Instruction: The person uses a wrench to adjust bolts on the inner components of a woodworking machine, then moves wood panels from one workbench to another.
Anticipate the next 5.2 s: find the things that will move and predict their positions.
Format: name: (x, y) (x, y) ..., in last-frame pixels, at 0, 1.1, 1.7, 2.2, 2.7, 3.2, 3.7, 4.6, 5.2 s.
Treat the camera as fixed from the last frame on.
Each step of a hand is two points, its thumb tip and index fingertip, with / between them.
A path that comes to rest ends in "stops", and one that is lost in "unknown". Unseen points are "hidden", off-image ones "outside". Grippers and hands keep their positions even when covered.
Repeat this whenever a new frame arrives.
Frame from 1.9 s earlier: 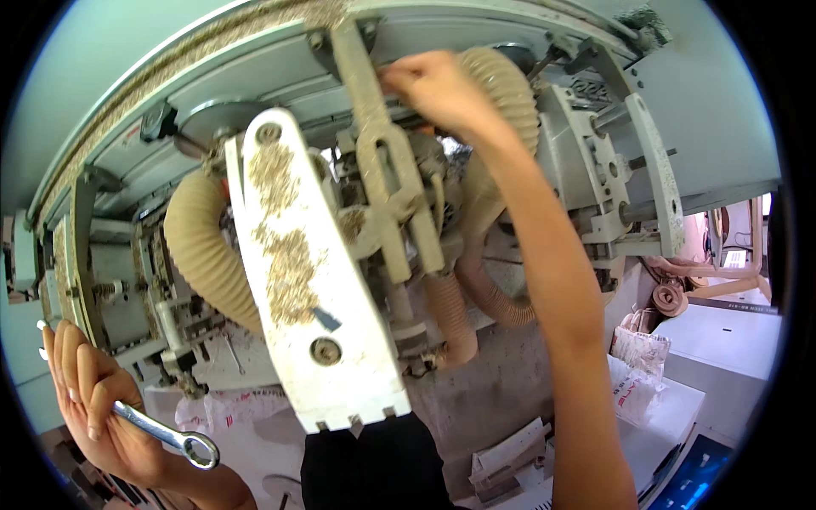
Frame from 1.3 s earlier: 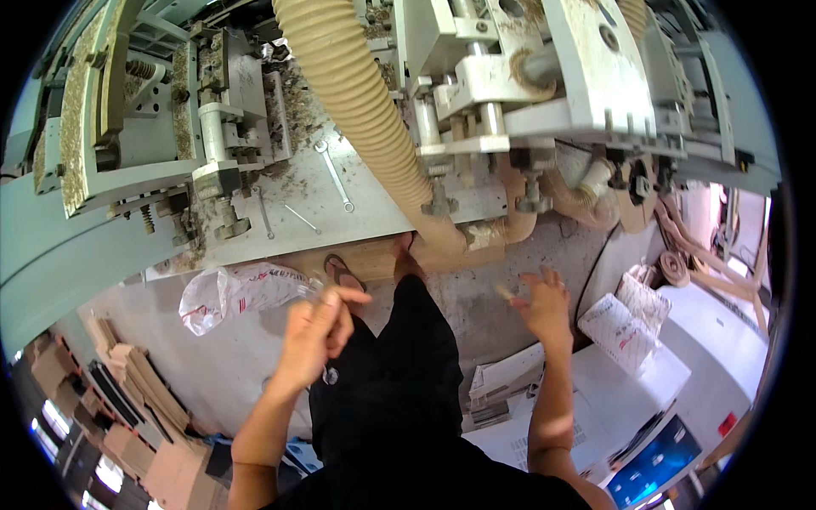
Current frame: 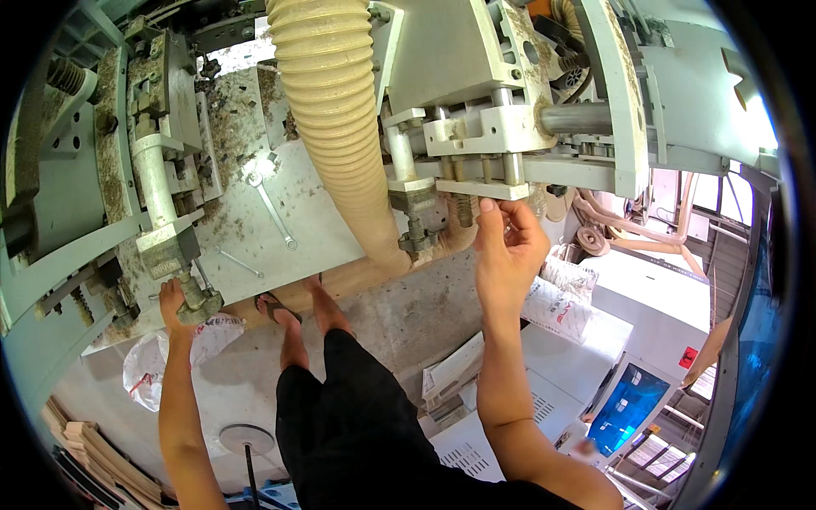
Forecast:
small combination wrench: (241, 263) (241, 263) (241, 263) (241, 263) (241, 263) hidden hidden (417, 238) (474, 218)
left hand: (195, 293)/(182, 283) (188, 287)/(185, 277) (185, 282)/(183, 282) (215, 281)/(206, 278) (212, 278)/(199, 274) (253, 262)/(242, 268) (238, 265)/(230, 268) (359, 270)/(374, 250) (409, 249)/(437, 218)
right hand: (488, 200)/(486, 208) (486, 202)/(484, 210) (488, 201)/(488, 209) (494, 197)/(489, 205) (491, 196)/(488, 203) (482, 200)/(483, 203) (470, 228)/(471, 216) (479, 274)/(476, 269) (507, 259)/(503, 255)

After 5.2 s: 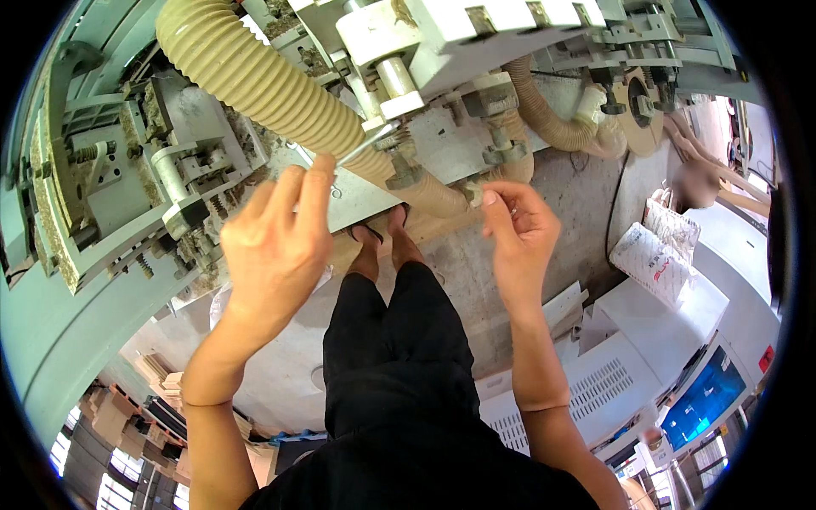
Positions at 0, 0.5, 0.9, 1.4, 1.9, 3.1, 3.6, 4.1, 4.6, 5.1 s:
small combination wrench: (354, 152) (362, 138) (373, 147) (384, 177) (342, 239) (278, 213) stops
medium combination wrench: (259, 222) (259, 222) (259, 222) (259, 222) (259, 222) (259, 222) (254, 241) (304, 296) (298, 263) (307, 164)
left hand: (311, 193)/(324, 160) (340, 178)/(342, 171) (363, 162)/(358, 163) (387, 179)/(409, 215) (349, 242)/(355, 252) (278, 237)/(267, 232) (278, 243)/(274, 244) (339, 276)/(336, 282) (315, 256)/(326, 248) (349, 186)/(345, 177)
right hand: (490, 194)/(487, 189) (452, 189)/(448, 187) (436, 182)/(434, 178) (442, 192)/(441, 188) (419, 227)/(417, 218) (405, 249)/(406, 243) (371, 261)/(371, 253) (332, 281)/(328, 261) (358, 266)/(364, 274) (343, 269)/(342, 254)

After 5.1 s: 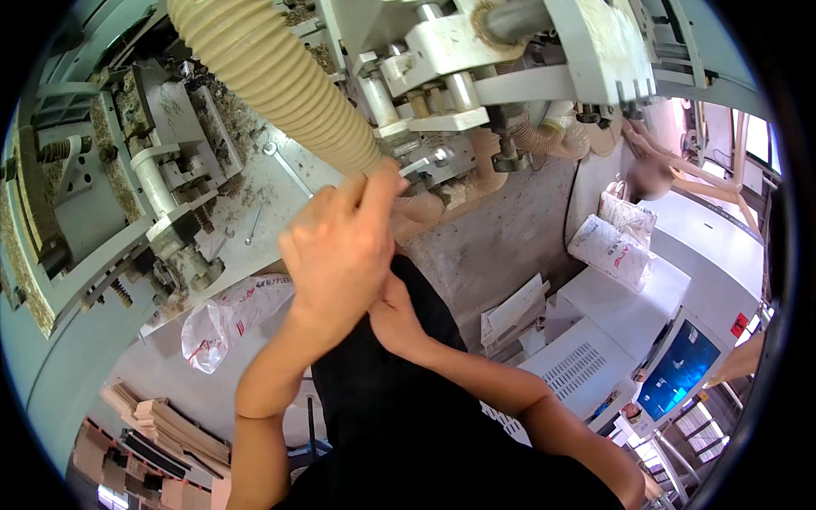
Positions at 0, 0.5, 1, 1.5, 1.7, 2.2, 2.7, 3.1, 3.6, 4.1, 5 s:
medium combination wrench: (408, 170) (476, 149) (485, 198) (539, 167) (538, 152) (535, 142) (532, 140) (539, 182) (543, 260) (559, 192) (537, 134)
left hand: (390, 194)/(386, 184) (391, 161)/(389, 159) (425, 206)/(416, 207) (418, 164)/(410, 143) (440, 181)/(428, 161) (446, 147)/(435, 142) (446, 133)/(457, 134) (405, 153)/(447, 138) (453, 152)/(445, 144) (447, 136)/(450, 138) (363, 202)/(362, 187)
right hand: (358, 280)/(353, 264) (420, 265)/(413, 265) (446, 249)/(453, 223) (590, 168)/(581, 164) (598, 135)/(583, 149) (608, 120)/(570, 136) (605, 118)/(566, 134) (418, 196)/(431, 201) (574, 299)/(551, 317) (627, 211)/(590, 252) (651, 167)/(612, 155)

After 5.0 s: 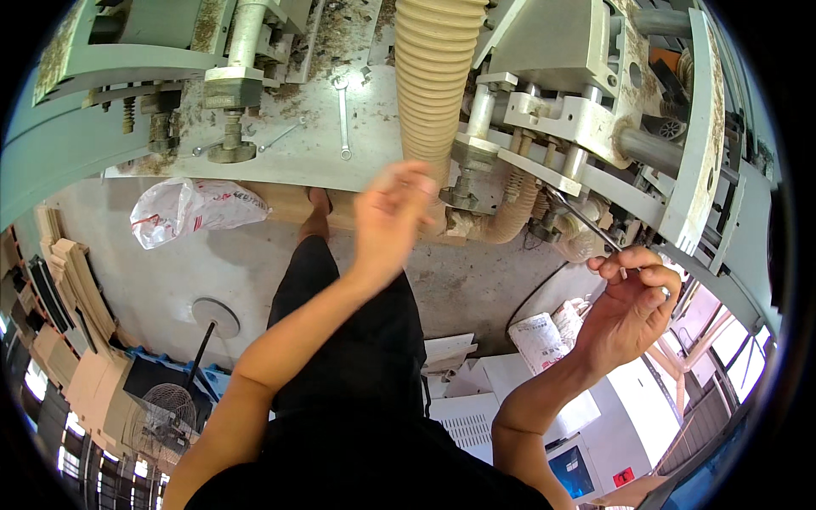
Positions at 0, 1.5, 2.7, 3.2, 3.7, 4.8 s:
medium combination wrench: (593, 227) (608, 234) (600, 222) (599, 233) (604, 225) (532, 184)
left hand: (421, 183)/(426, 171) (334, 110)/(326, 104) (516, 175)/(502, 172) (520, 174)/(504, 168) (516, 170)/(497, 169) (513, 188)/(503, 177)
right hand: (664, 299)/(642, 276) (668, 297)/(646, 270) (641, 244)/(635, 236) (626, 248)/(637, 247) (632, 244)/(644, 244) (392, 147)/(433, 183)

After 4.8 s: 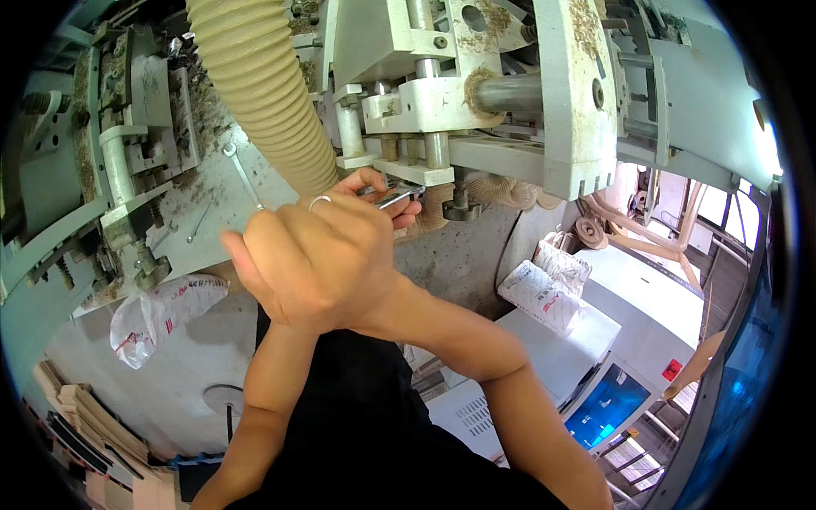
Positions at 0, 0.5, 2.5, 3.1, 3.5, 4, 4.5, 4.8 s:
medium combination wrench: (386, 201) (331, 196) (354, 367) (504, 226) (494, 197) (485, 207) (470, 212) (468, 207)
left hand: (398, 194)/(384, 188) (371, 186)/(366, 182) (321, 335)/(282, 305) (371, 202)/(357, 195) (392, 182)/(352, 192) (394, 183)/(356, 183) (393, 183)/(354, 188) (394, 186)/(361, 191)
right hand: (242, 239)/(288, 252) (232, 239)/(261, 243) (326, 341)/(333, 351) (623, 237)/(589, 274) (606, 192)/(578, 234) (603, 201)/(565, 247) (613, 211)/(555, 262) (614, 222)/(556, 254)

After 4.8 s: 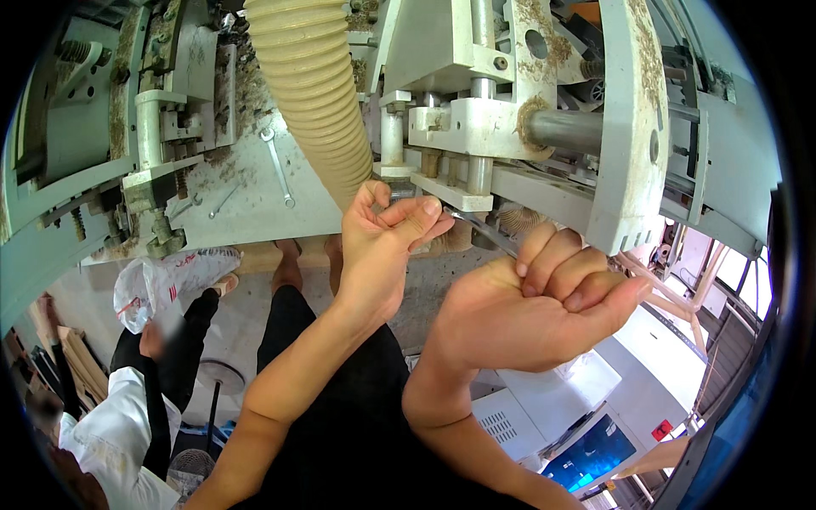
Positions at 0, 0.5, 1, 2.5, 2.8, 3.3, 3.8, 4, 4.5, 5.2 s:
medium combination wrench: (502, 241) (505, 239) (527, 238) (544, 244) (507, 224) (354, 204) (466, 234) (470, 224) (328, 262) (227, 259)
left hand: (428, 204)/(394, 203) (429, 204)/(401, 213) (434, 205)/(413, 217) (455, 217)/(452, 181) (452, 217)/(444, 189) (413, 236)/(408, 213) (433, 213)/(429, 200) (433, 217)/(426, 199) (349, 260)/(346, 241) (225, 277)/(225, 272)
right hand: (644, 282)/(581, 305) (641, 278)/(615, 230) (662, 262)/(637, 213) (641, 236)/(619, 209) (593, 182)/(576, 184) (291, 151)/(295, 198) (544, 324)/(484, 332) (541, 331)/(469, 325) (253, 284)/(276, 294) (502, 188)/(502, 205)

